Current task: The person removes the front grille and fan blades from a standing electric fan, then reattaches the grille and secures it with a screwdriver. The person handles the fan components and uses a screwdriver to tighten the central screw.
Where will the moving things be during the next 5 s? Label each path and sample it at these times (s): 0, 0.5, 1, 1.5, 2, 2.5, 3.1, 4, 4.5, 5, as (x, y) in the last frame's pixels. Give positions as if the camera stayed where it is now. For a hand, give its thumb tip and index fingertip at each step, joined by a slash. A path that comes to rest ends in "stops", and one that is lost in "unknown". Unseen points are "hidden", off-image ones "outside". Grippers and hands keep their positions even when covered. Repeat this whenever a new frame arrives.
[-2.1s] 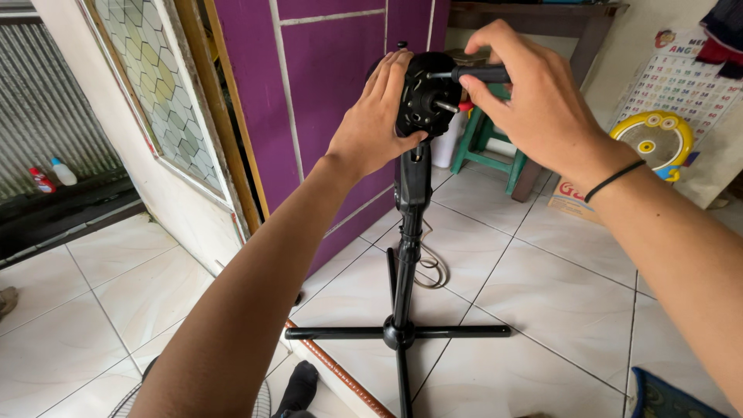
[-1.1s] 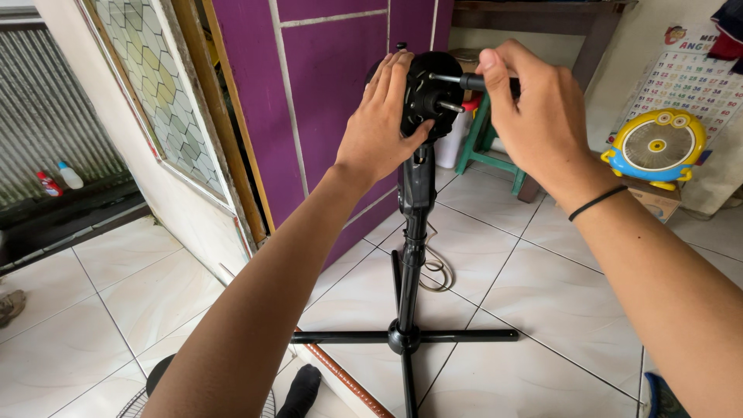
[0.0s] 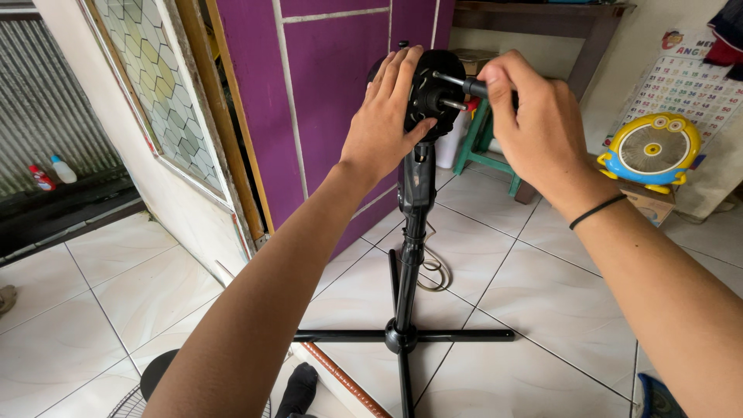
black-handled screwdriver: (475, 87) (479, 78) (480, 84) (480, 70) (475, 87) (475, 74) (476, 82) (476, 91) (482, 88) (478, 96)
right hand: (487, 76)/(486, 70) (492, 70)/(494, 54) (490, 78)/(492, 70) (483, 67)/(489, 63) (484, 80)/(490, 80) (479, 78)/(484, 61) (486, 83)/(487, 67) (488, 75)/(490, 74) (496, 94)/(501, 68) (491, 90)/(490, 74)

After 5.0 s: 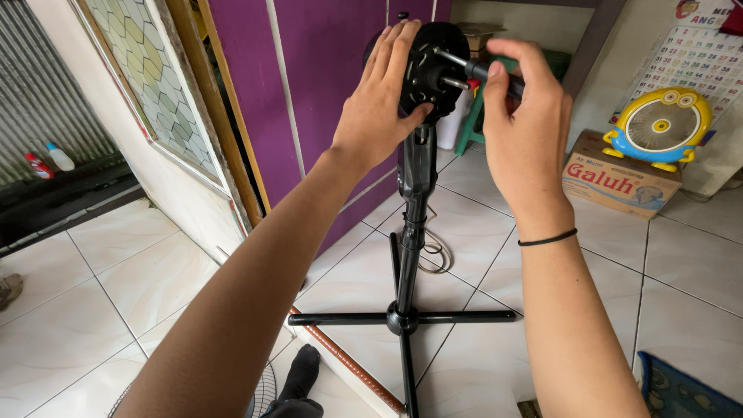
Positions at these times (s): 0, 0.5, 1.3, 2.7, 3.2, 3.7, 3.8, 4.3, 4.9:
left hand: (428, 111)/(416, 22) (426, 113)/(414, 24) (425, 113)/(412, 24) (428, 111)/(413, 25) (426, 110)/(413, 24) (425, 109)/(409, 24) (425, 110)/(409, 25) (424, 113)/(403, 28) (428, 115)/(402, 31)
right hand: (494, 64)/(493, 46) (493, 65)/(499, 52) (490, 72)/(492, 45) (490, 71)/(487, 56) (492, 72)/(490, 51) (496, 74)/(497, 32) (493, 76)/(485, 53) (490, 76)/(514, 32) (486, 76)/(499, 49)

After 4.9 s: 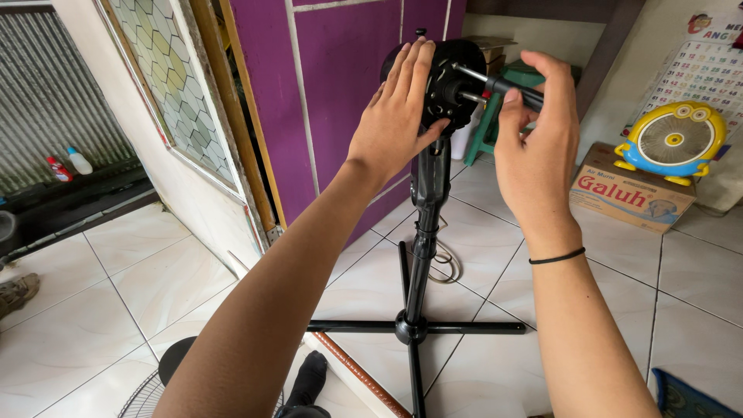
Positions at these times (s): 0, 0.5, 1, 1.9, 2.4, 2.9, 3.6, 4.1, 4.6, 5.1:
black-handled screwdriver: (499, 85) (499, 84) (496, 90) (491, 96) (503, 75) (506, 75) (506, 70) (503, 74) (492, 65) (495, 67)
left hand: (447, 124)/(425, 43) (447, 123)/(423, 42) (441, 118)/(423, 42) (532, 220)/(519, 163) (454, 101)/(433, 13) (442, 124)/(443, 32) (441, 120)/(444, 30) (440, 121)/(439, 28) (441, 121)/(436, 29) (448, 115)/(433, 31)
right hand: (510, 88)/(523, 61) (517, 86)/(532, 49) (511, 93)/(506, 80) (508, 94)/(505, 87) (514, 78)/(520, 59) (515, 64)/(515, 50) (509, 79)/(514, 55) (514, 70)/(519, 63) (499, 59)/(507, 51) (503, 68)/(500, 31)

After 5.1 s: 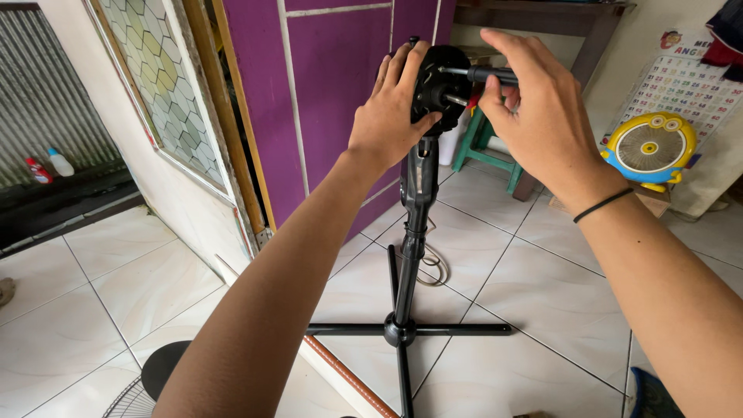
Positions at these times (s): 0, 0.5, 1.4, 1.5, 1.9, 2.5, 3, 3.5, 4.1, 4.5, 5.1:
black-handled screwdriver: (479, 74) (481, 74) (481, 79) (479, 82) (479, 86) (477, 81) (473, 85) (470, 81) (466, 93) stops
right hand: (487, 76)/(483, 42) (487, 75)/(490, 54) (489, 83)/(494, 66) (487, 78)/(492, 70) (483, 85)/(486, 68) (483, 87)/(485, 78) (477, 84)/(480, 75) (481, 77)/(485, 71) (476, 92)/(480, 79) (481, 95)/(484, 83) (482, 97)/(481, 79)

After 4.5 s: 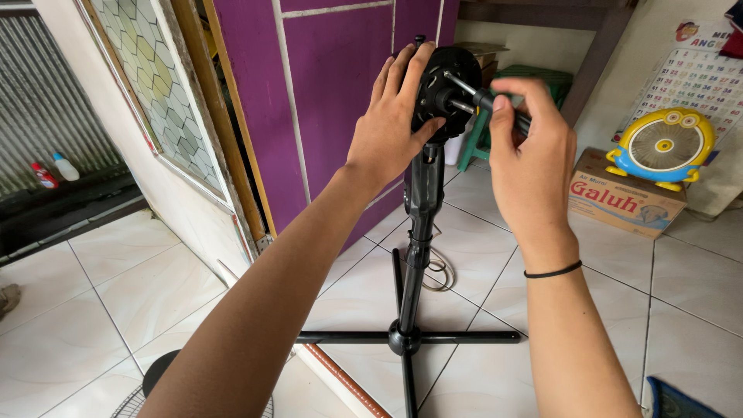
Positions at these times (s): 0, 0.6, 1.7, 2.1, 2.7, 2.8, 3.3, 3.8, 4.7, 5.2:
left hand: (440, 125)/(430, 44) (441, 124)/(431, 42) (440, 126)/(429, 43) (439, 126)/(428, 44) (438, 127)/(427, 45) (437, 127)/(427, 44) (436, 117)/(425, 44) (428, 118)/(424, 44) (429, 115)/(424, 45) (437, 122)/(424, 46)

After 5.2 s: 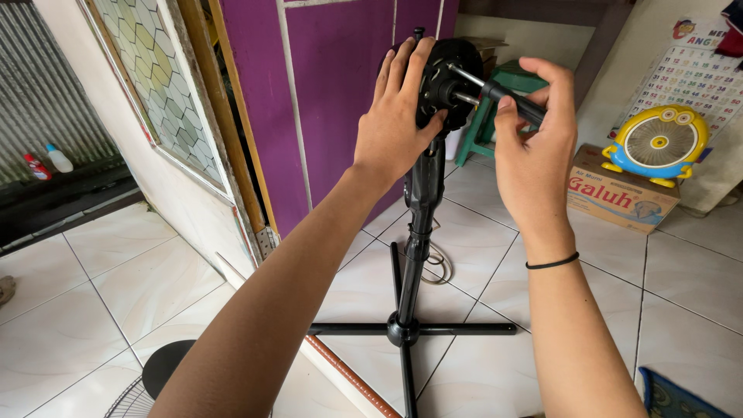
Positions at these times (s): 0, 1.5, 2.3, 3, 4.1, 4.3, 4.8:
black-handled screwdriver: (496, 93) (491, 93) (494, 87) (494, 79) (492, 66) (492, 64) (493, 73)
right hand: (506, 96)/(518, 70) (508, 87)/(502, 74) (510, 88)/(505, 76) (505, 71)/(505, 55) (510, 78)/(518, 67) (496, 69)/(509, 57) (509, 74)/(531, 74)

